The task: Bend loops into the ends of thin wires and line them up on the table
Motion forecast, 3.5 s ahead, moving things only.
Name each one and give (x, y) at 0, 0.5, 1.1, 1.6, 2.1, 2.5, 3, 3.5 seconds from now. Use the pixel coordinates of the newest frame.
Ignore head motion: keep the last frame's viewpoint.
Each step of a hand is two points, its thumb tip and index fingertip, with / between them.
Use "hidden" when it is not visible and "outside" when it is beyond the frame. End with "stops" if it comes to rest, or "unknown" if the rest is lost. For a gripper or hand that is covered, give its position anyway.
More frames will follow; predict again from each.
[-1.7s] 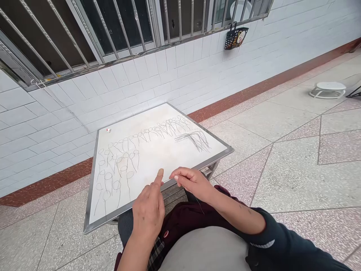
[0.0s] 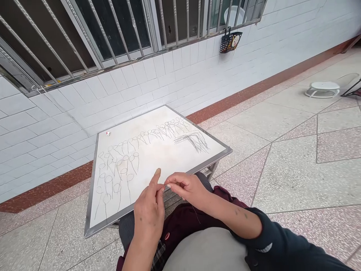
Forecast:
thin looped wire: (176, 191) (181, 197) (172, 193) (169, 193) (167, 194) (165, 195) stops
left hand: (161, 189)/(159, 171) (160, 192)/(162, 174) (161, 190)/(158, 174) (157, 189)/(153, 174) (156, 191)/(153, 176) (154, 191)/(152, 177) (153, 192)/(153, 178) (148, 191)/(148, 179)
right hand: (170, 185)/(166, 188) (168, 186)/(166, 190) (168, 186)/(167, 191) (165, 190)/(163, 192) (166, 193)/(160, 192) (164, 193)/(163, 194) (165, 196)/(163, 197) (168, 194)/(163, 197)

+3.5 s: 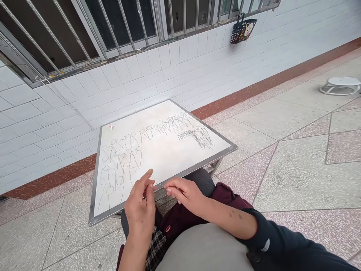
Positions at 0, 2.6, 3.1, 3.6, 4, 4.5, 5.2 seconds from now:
thin looped wire: (165, 188) (196, 136) (195, 134) hidden hidden hidden hidden
thin looped wire: (141, 154) (141, 154) (141, 154) (141, 154) (141, 156) (150, 155) (158, 162)
right hand: (170, 188)/(165, 191) (195, 142)/(196, 144) (197, 141)/(196, 142) (156, 166)/(152, 167) (143, 162)/(142, 163) (159, 160)/(158, 159) (163, 168)/(164, 165)

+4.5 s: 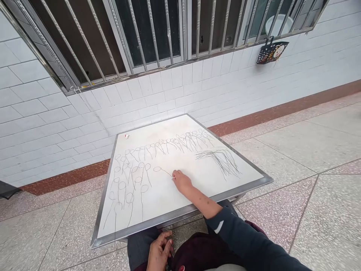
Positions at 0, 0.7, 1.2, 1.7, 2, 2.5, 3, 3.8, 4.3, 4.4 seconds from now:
thin looped wire: (165, 172) (174, 182) (171, 223) (168, 222) (179, 219) (188, 227) (196, 227) (196, 218) (192, 216) (191, 210)
left hand: (172, 239)/(172, 234) (179, 248)/(178, 240) (153, 211)/(149, 199) (160, 214)/(155, 201) (172, 221)/(165, 201) (178, 227)/(175, 202) (186, 223)/(182, 199) (185, 225)/(183, 200) (176, 222)/(178, 201) (169, 214)/(169, 195)
right hand: (174, 178)/(173, 177) (179, 190)/(180, 187) (179, 224)/(178, 223) (177, 235)/(176, 228) (183, 223)/(178, 218) (190, 220)/(181, 213) (196, 208)/(187, 204) (201, 207)/(194, 211) (203, 202)/(195, 204) (207, 196)/(199, 197)

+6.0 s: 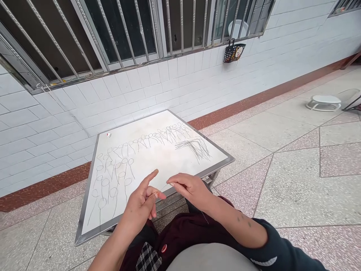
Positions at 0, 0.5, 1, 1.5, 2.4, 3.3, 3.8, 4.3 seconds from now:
thin looped wire: (178, 193) (169, 193) (167, 195) (161, 197) (186, 211) (179, 198) (176, 199) (176, 201)
left hand: (159, 192)/(156, 173) (161, 198)/(163, 177) (157, 203)/(159, 184) (148, 196)/(147, 178) (166, 190)/(170, 171) (166, 187)/(162, 169) (161, 187)/(160, 171) (160, 187)/(160, 172)
right hand: (173, 184)/(166, 185) (175, 189)/(170, 192) (175, 187)/(171, 192) (176, 187)/(172, 191) (178, 192)/(178, 197) (172, 192)/(173, 191) (171, 197)/(168, 193) (173, 197)/(167, 196)

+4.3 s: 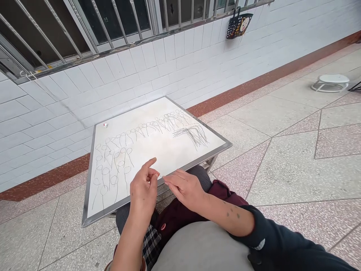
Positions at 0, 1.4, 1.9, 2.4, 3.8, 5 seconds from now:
thin looped wire: (171, 186) (176, 193) (161, 186) (164, 170) (161, 169) (190, 134)
left hand: (156, 174)/(155, 160) (155, 177)/(155, 162) (147, 176)/(146, 163) (139, 175)/(139, 163) (166, 170)/(164, 164) (162, 194)/(161, 191)
right hand: (168, 182)/(163, 182) (164, 184)/(163, 185) (165, 189)/(165, 192) (171, 180)/(171, 181) (171, 175)/(169, 177) (192, 142)/(190, 145)

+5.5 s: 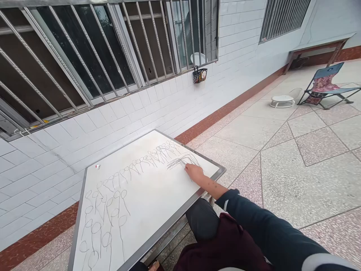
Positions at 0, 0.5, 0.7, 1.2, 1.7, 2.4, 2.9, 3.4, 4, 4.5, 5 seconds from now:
thin looped wire: (125, 202) (125, 202) (125, 202) (129, 201) (148, 211) (150, 259) (154, 238) (155, 238) (166, 247) (161, 225) (161, 234)

